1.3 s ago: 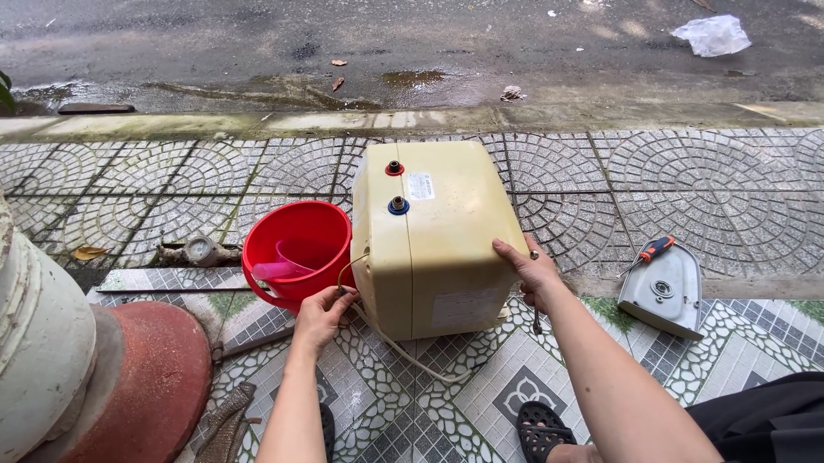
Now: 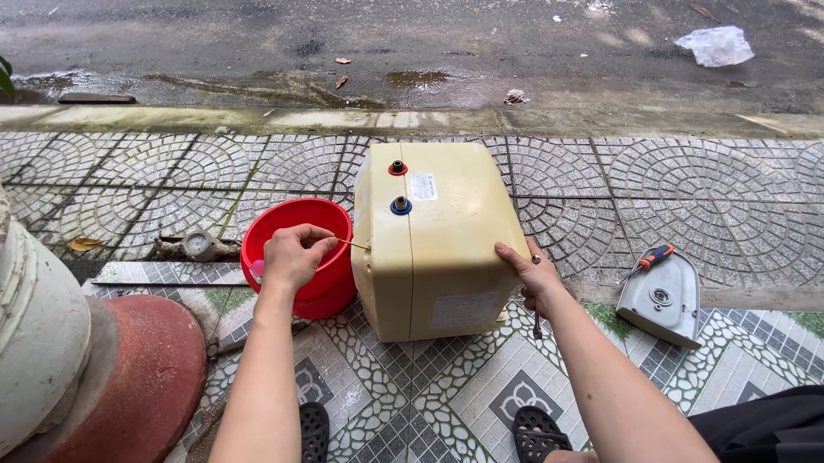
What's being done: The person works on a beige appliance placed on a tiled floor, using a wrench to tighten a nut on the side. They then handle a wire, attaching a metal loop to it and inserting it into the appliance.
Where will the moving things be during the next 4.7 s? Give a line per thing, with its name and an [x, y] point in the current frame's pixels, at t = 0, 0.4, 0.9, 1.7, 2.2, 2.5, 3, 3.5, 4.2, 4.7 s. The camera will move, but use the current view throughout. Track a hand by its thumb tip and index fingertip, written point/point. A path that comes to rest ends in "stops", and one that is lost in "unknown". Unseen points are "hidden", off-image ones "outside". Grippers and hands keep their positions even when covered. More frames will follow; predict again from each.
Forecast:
white power cable: [345, 240] [270, 334] [360, 258] [357, 257] [347, 273] [352, 255] [252, 306] [244, 318] [340, 253] [352, 248]
left hand: [332, 241]/[331, 234] [362, 258]/[368, 248] [361, 262]/[360, 253] [351, 255]/[359, 248] [348, 269]/[355, 248] [349, 254]/[347, 250] [346, 252]/[344, 278] [346, 269]/[349, 258] [349, 258]/[350, 253] [351, 252]/[347, 240]

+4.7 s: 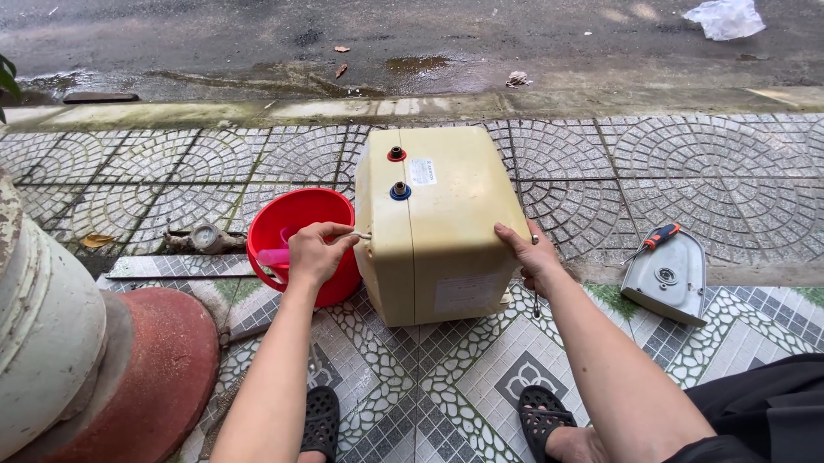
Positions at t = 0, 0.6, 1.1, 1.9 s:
white power cable: [357, 235] [364, 237] [361, 241] [303, 326]

